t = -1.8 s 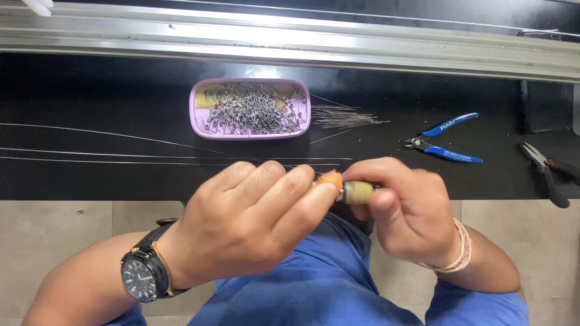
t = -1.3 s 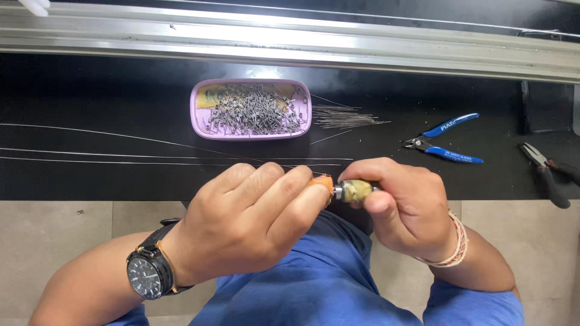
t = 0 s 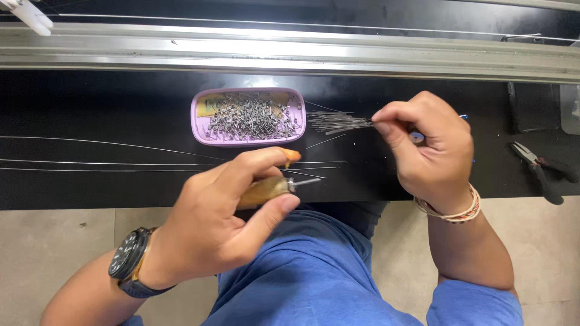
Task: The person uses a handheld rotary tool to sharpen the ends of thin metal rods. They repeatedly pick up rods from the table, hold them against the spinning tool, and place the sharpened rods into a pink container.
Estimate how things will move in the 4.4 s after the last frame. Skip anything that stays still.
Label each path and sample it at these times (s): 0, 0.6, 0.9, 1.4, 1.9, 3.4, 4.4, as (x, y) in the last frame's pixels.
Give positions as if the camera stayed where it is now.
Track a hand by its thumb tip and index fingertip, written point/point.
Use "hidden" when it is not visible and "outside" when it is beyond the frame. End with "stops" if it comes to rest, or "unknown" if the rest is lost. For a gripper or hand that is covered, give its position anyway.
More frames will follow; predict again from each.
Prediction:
wooden-handled tool with metal pin: (267, 190) (317, 216) (323, 217) (318, 210) (321, 212) (319, 182) (187, 142)
yellow-green handled rotary tool: (416, 139) (393, 162) (380, 175) (376, 211) (355, 211) (352, 181) (391, 137)
short thin metal rod: hidden (347, 199) (341, 187) (330, 182) (334, 181) hidden hidden
left hand: (290, 201)/(291, 158) (331, 236)/(344, 201) (331, 225)/(338, 201) (326, 220)/(327, 192) (327, 228)/(330, 188) (319, 183)/(317, 174) (184, 144)/(214, 125)
right hand: (377, 117)/(377, 120) (360, 168)/(354, 176) (365, 179)/(383, 166) (374, 227)/(367, 188) (369, 227)/(347, 205) (369, 190)/(340, 176) (370, 122)/(365, 124)

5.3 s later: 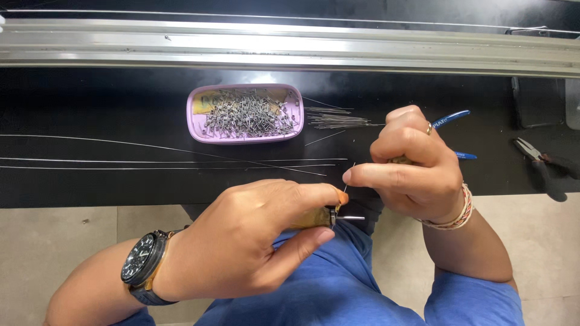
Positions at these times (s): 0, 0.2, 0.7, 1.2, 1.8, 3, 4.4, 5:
wooden-handled tool with metal pin: (313, 217) (317, 222) (311, 207) (296, 215) (305, 184) (303, 178) (307, 219) (311, 209)
yellow-green handled rotary tool: (401, 162) (393, 173) (371, 201) (339, 213) (337, 181) (349, 171) hidden (373, 203)
short thin metal rod: (344, 192) (343, 193) (323, 180) (322, 243) (322, 206) (313, 170) hidden hidden
short thin metal rod: hidden hidden hidden hidden hidden hidden (341, 197) (323, 180)
left hand: (328, 236)/(340, 200) (331, 233)/(339, 208) (318, 217)/(321, 188) (313, 229)/(314, 198) (311, 192)/(308, 177) (303, 176)/(300, 167) (325, 241)/(337, 199) (318, 217)/(320, 192)
right hand: (373, 165)/(348, 175) (360, 176)/(348, 175) (367, 216)/(360, 178) (356, 231)/(340, 205) (353, 194)/(336, 189) (347, 185)/(342, 147) (365, 161)/(353, 169) (364, 216)/(367, 185)

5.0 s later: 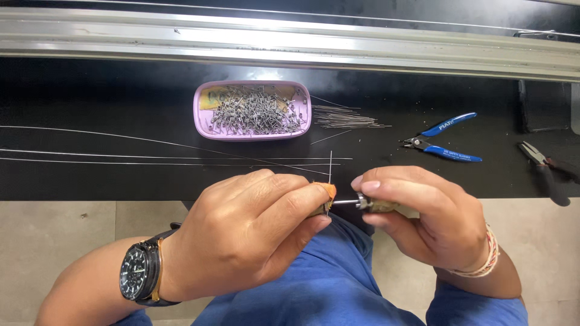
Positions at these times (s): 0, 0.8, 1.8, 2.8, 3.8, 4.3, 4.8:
wooden-handled tool with metal pin: (317, 209) (313, 195) (315, 181) (183, 146) (325, 220) (323, 207) (320, 208)
yellow-green handled rotary tool: (378, 204) (360, 198) (355, 192) (386, 136) (412, 165) (379, 205) (357, 208)
short thin metal rod: hidden hidden hidden hidden (351, 195) (335, 181) (337, 182)
left hand: (324, 217)/(326, 192) (320, 203)/(335, 190) (322, 187)/(326, 176) (207, 134)/(220, 107) (337, 234)/(350, 206) (327, 215)/(333, 189) (329, 220)/(327, 182)
right hand: (368, 217)/(373, 186) (383, 230)/(342, 179) (351, 207)/(351, 184) (370, 126)/(367, 126) (376, 170)/(354, 177) (374, 215)/(373, 184) (375, 224)/(354, 198)

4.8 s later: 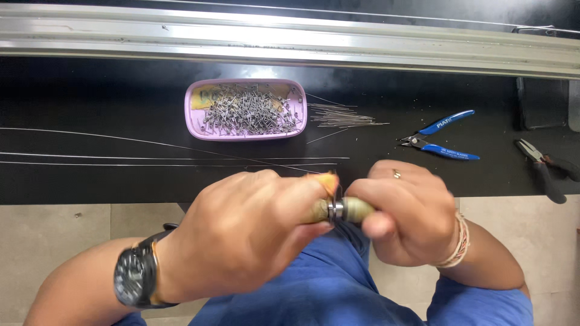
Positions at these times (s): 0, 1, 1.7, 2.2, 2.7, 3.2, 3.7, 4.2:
wooden-handled tool with metal pin: (317, 210) (316, 185) (300, 179) (182, 142) (285, 202) (319, 221) (319, 211) (320, 211)
yellow-green handled rotary tool: (356, 210) (359, 192) (360, 172) (383, 133) (381, 151) (380, 175) (377, 208) (357, 209)
short thin metal rod: (335, 184) hidden (309, 170) hidden hidden hidden hidden hidden
short thin metal rod: hidden hidden hidden hidden (349, 172) (344, 194) (331, 183) (335, 177)
left hand: (327, 222)/(324, 184) (329, 193)/(332, 180) (303, 189)/(293, 169) (187, 128)/(223, 105) (307, 221)/(313, 170) (333, 233)/(341, 206) (326, 220)/(329, 193) (327, 221)/(329, 185)
right hand: (374, 227)/(352, 199) (381, 202)/(351, 177) (358, 176)/(347, 156) (370, 124)/(365, 122) (375, 144)/(367, 149) (369, 171)/(347, 178) (375, 223)/(371, 186) (372, 226)/(354, 200)

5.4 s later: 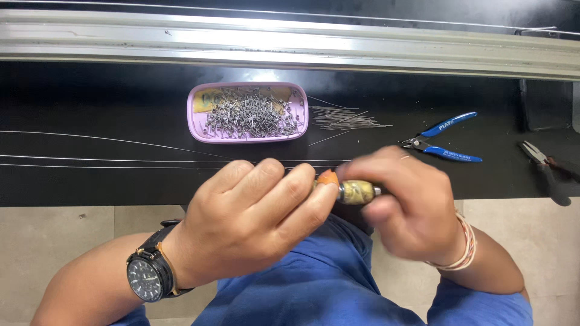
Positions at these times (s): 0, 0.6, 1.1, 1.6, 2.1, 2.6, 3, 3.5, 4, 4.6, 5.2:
wooden-handled tool with metal pin: (315, 186) (289, 168) (187, 149) (287, 207) (323, 225) (318, 217) (307, 215) (313, 204) (314, 190) (316, 187) (293, 176)
yellow-green handled rotary tool: (357, 192) (375, 155) (392, 136) (389, 154) (386, 177) (380, 209) (363, 209) (359, 211) (358, 195) (356, 194) (374, 160)
short thin metal rod: hidden hidden hidden (355, 176) (345, 196) (331, 188) (323, 189) (324, 182) (329, 176) hidden hidden
left hand: (327, 189)/(328, 184) (289, 176)/(283, 160) (203, 137)/(224, 107) (308, 225)/(314, 173) (334, 235)/(345, 209) (324, 225)/(329, 199) (317, 226)/(320, 195) (331, 212)/(327, 201) (327, 202)/(331, 183) (325, 194)/(329, 182) (296, 183)/(287, 166)
right hand: (376, 212)/(345, 176) (377, 161)/(365, 143) (376, 124)/(373, 124) (381, 144)/(375, 148) (363, 169)/(354, 168) (382, 216)/(374, 183) (364, 227)/(379, 214) (379, 213)/(358, 213) (383, 198)/(345, 191) (372, 217)/(341, 167) (375, 165)/(376, 149)

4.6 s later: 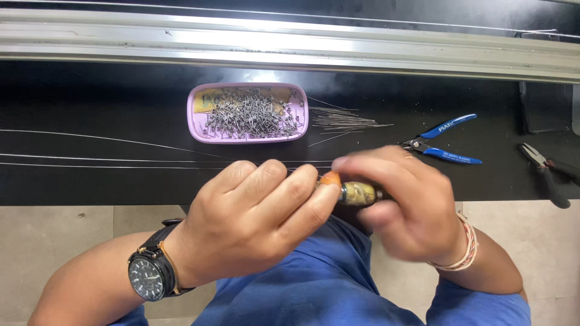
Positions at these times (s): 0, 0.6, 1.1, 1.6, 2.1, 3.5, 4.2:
wooden-handled tool with metal pin: (318, 186) (295, 175) (192, 143) (296, 213) (323, 226) (311, 196) (313, 188)
yellow-green handled rotary tool: (358, 194) (375, 160) (389, 138) (389, 156) (389, 183) (357, 207) (355, 200)
short thin metal rod: hidden hidden hidden (350, 194) (341, 197) (338, 215) hidden
left hand: (327, 193)/(331, 181) (298, 182)/(289, 165) (213, 135)/(230, 105) (317, 235)/(325, 181) (329, 236)/(339, 212) (326, 202)/(319, 200) (319, 196)/(329, 183)
right hand: (374, 216)/(343, 166) (377, 165)/(377, 148) (374, 125)/(370, 125) (380, 157)/(372, 162) (368, 182)/(380, 165) (369, 222)/(349, 191) (356, 219)/(355, 209)

